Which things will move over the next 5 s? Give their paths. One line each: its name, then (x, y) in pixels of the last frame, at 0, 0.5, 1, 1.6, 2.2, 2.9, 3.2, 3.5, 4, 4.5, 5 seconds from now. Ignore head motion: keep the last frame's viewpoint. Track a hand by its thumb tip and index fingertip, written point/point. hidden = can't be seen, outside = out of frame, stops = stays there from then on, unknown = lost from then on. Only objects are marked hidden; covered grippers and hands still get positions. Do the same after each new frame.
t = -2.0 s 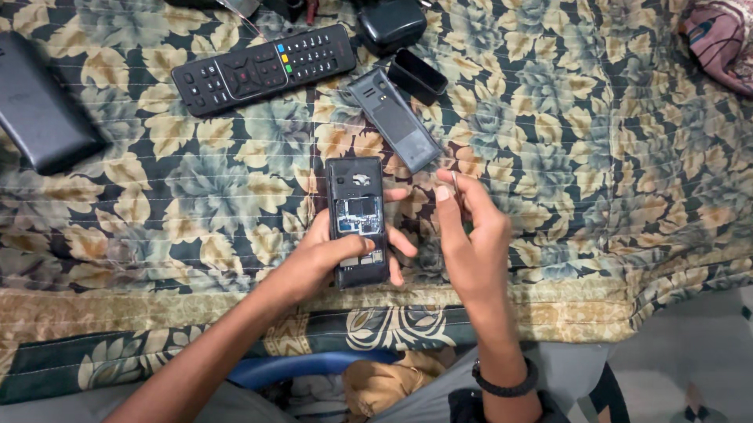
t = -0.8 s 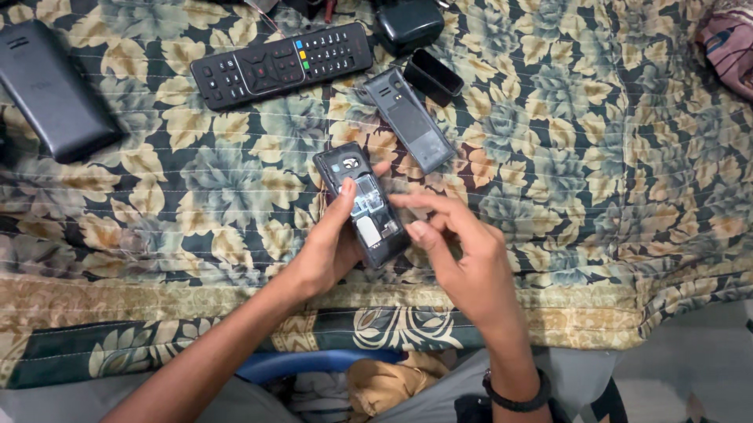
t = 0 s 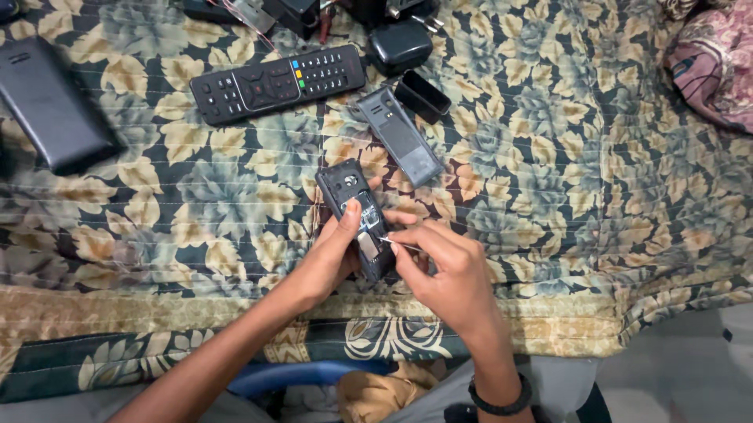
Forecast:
black phone with open back: (359, 219) (357, 216) (346, 211) (348, 209) (346, 214) (347, 214) (343, 213) (345, 218) (342, 219) (359, 222) (365, 227)
small green-handled screwdriver: (405, 244) (395, 239) (393, 257) (380, 263) (344, 270) (347, 273) (321, 309) (331, 312) (353, 305) (368, 281) (378, 272)
left hand: (349, 202)/(381, 180) (344, 195)/(377, 178) (322, 184)/(373, 169) (320, 181)/(379, 177) (321, 178)/(378, 200) (323, 176)/(383, 204) (316, 174)/(377, 199) (319, 181)/(380, 207) (317, 194)/(377, 203) (348, 214)/(394, 211) (354, 212)/(396, 218)
right hand: (399, 248)/(395, 234) (399, 248)/(391, 229) (390, 265)/(377, 233) (376, 293)/(352, 272) (318, 315)/(321, 302) (315, 309)/(335, 312) (293, 352)/(338, 358) (299, 347)/(335, 361) (345, 321)/(346, 369) (401, 262)/(404, 325) (406, 241)/(406, 283)

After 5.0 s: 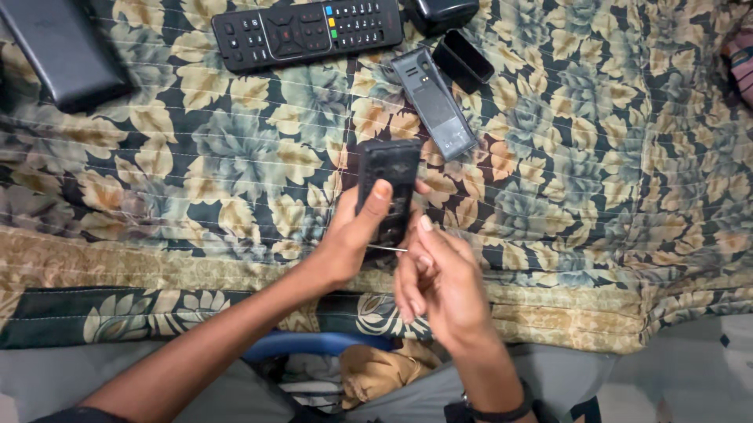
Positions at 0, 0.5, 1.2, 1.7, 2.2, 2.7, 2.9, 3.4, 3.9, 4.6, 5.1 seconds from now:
black phone with open back: (388, 200) (391, 200) (388, 197) (388, 198) (390, 200) (396, 204) (395, 203) (377, 194) (388, 201) (406, 215) (408, 227)
small green-handled screwdriver: (398, 249) (398, 250) (397, 248) (397, 249) (398, 250) (400, 251) (402, 252) (402, 243) (426, 234) (428, 240) (420, 242)
left hand: (380, 183)/(420, 192) (388, 190)/(424, 198) (379, 175)/(421, 192) (379, 177)/(421, 194) (382, 184)/(421, 196) (390, 191)/(430, 208) (391, 190)/(430, 206) (360, 164)/(412, 187) (358, 163)/(421, 195) (393, 194)/(419, 224) (404, 195)/(413, 251)
right hand: (431, 219)/(427, 263) (429, 216)/(431, 261) (433, 215)/(433, 262) (433, 215)/(432, 262) (432, 214)/(430, 262) (432, 214)/(433, 264) (435, 216)/(422, 261) (439, 229)/(429, 274) (426, 231)/(428, 227) (430, 229)/(434, 231) (427, 229)/(433, 237)

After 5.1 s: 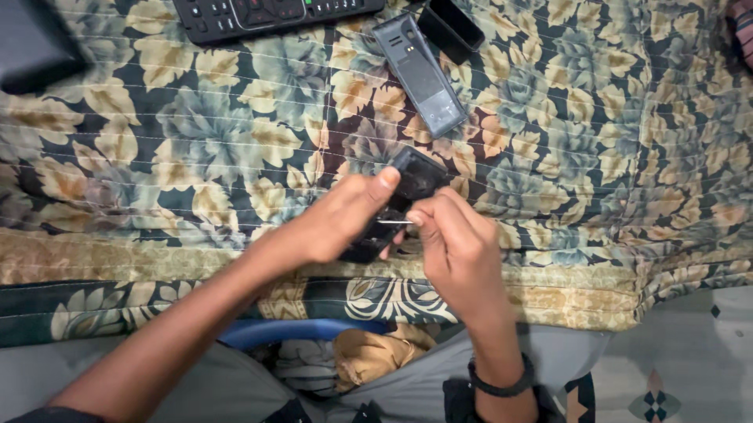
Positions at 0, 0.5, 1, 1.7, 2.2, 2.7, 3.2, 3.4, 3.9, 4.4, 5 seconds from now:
black phone with open back: (394, 206) (386, 199) (379, 191) (383, 190) (388, 192) (388, 194) (394, 195) (401, 200) (393, 202) (385, 201) (386, 195)
small green-handled screwdriver: (407, 222) (420, 214) (399, 213) (428, 215) (430, 209) (419, 201) (416, 194) (418, 195) (419, 199) (415, 198) (410, 201)
left hand: (388, 171)/(400, 230) (378, 145)/(408, 206) (359, 134)/(412, 196) (362, 132)/(418, 196) (373, 145)/(407, 206) (374, 149)/(400, 214) (398, 165)/(384, 205) (398, 181)/(394, 215) (392, 168)/(369, 212) (383, 155)/(397, 201) (382, 158)/(394, 205)
right hand: (414, 208)/(421, 216) (407, 207)/(420, 193) (408, 214)/(407, 202) (422, 206)/(427, 200) (426, 201)/(430, 193) (424, 199)/(430, 192) (414, 200)/(421, 192) (417, 199)/(426, 196) (416, 198)/(425, 197) (414, 200)/(420, 197) (410, 205)/(417, 197)

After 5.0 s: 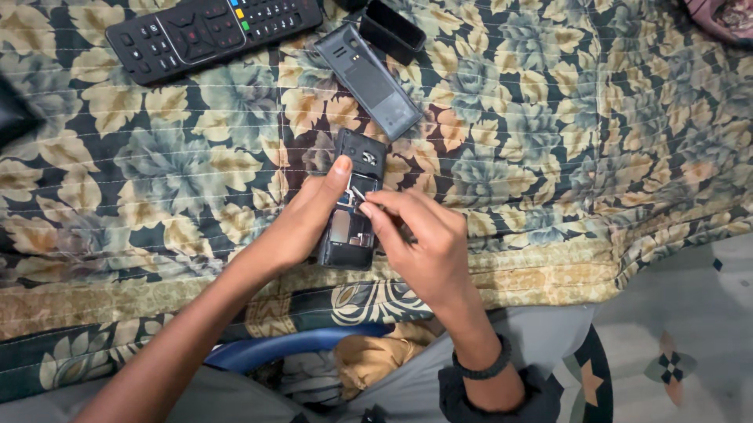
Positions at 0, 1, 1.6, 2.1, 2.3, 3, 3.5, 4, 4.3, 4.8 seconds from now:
black phone with open back: (353, 200) (357, 180) (357, 179) (358, 182) (358, 184) (358, 189) (353, 179) (337, 180) (339, 180) (329, 175)
small green-handled screwdriver: (368, 202) (410, 200) (405, 202) (402, 202) (397, 203) (402, 198) (414, 174) (422, 178) (438, 182) (408, 198)
left hand: (340, 164)/(365, 208) (366, 199)/(380, 151) (367, 199)/(383, 151) (366, 206)/(381, 162) (370, 209)/(374, 203) (363, 198)/(376, 193) (372, 189)/(380, 156) (349, 181)/(363, 148) (353, 180)/(365, 156) (340, 170)/(343, 134)
right hand: (369, 206)/(374, 197) (400, 192)/(403, 184) (396, 195)/(398, 184) (392, 196)/(395, 187) (387, 195)/(390, 192) (394, 190)/(398, 187) (418, 181)/(422, 166) (431, 179)/(432, 168) (441, 174)/(442, 167) (399, 195)/(403, 187)

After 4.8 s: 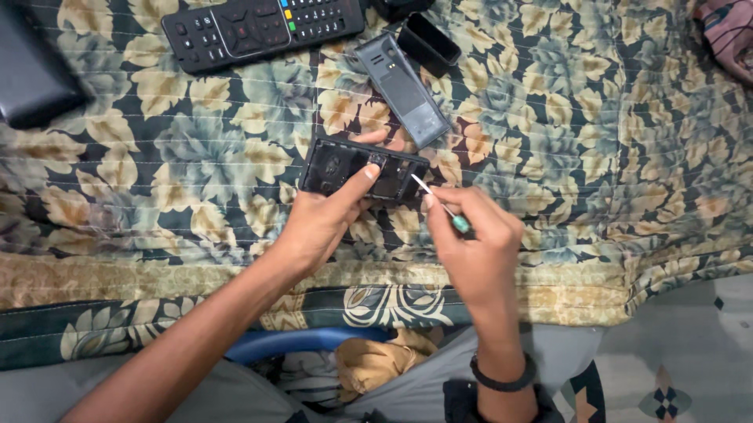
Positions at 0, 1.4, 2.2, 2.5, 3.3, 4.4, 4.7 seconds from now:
black phone with open back: (364, 173) (371, 168) (377, 180) (368, 168) stops
small green-handled screwdriver: (440, 202) (415, 193) (432, 204) (423, 202) (424, 203) (438, 200) (443, 196)
left hand: (376, 169)/(380, 135) (389, 187)/(387, 143) (390, 198)/(400, 164) (383, 187)/(385, 148) (383, 188)/(388, 140) (376, 182)/(384, 141) (375, 187)/(381, 143)
right hand: (432, 199)/(437, 191) (411, 199)/(415, 203) (422, 201)/(428, 209) (411, 193)/(419, 205) (413, 193)/(419, 196) (428, 195)/(424, 191) (431, 190)/(430, 186)

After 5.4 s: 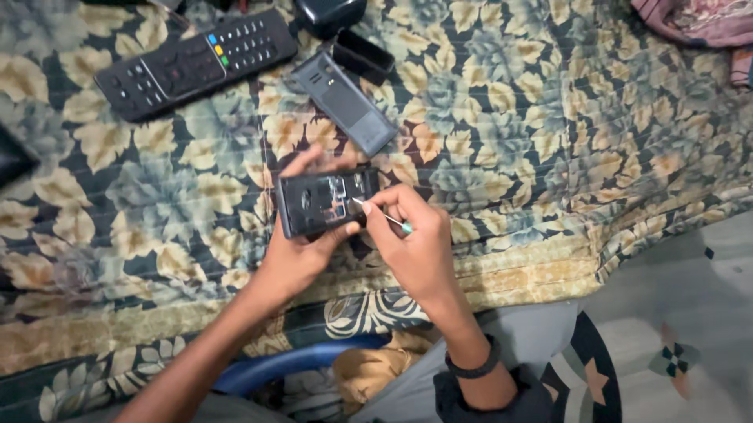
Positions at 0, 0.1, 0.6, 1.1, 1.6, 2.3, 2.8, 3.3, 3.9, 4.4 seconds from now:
small green-handled screwdriver: (382, 215) (386, 216) (390, 209) (392, 205) (386, 211) (391, 208) (388, 195) (395, 182) (407, 204) (386, 204)
left hand: (359, 228)/(320, 151) (364, 231)/(331, 167) (362, 216)/(327, 174) (368, 229)/(334, 180) (358, 225)/(331, 177) (366, 216)/(324, 166) (346, 219)/(314, 148) (330, 190)/(327, 152) (319, 201)/(317, 152) (322, 217)/(319, 152)
right hand: (369, 206)/(376, 210) (371, 207)/(378, 212) (374, 197)/(378, 203) (380, 197)/(382, 200) (371, 199)/(378, 201) (376, 192)/(381, 194) (383, 195)/(381, 182) (389, 184)/(395, 171) (396, 198)/(400, 194) (378, 201)/(382, 193)

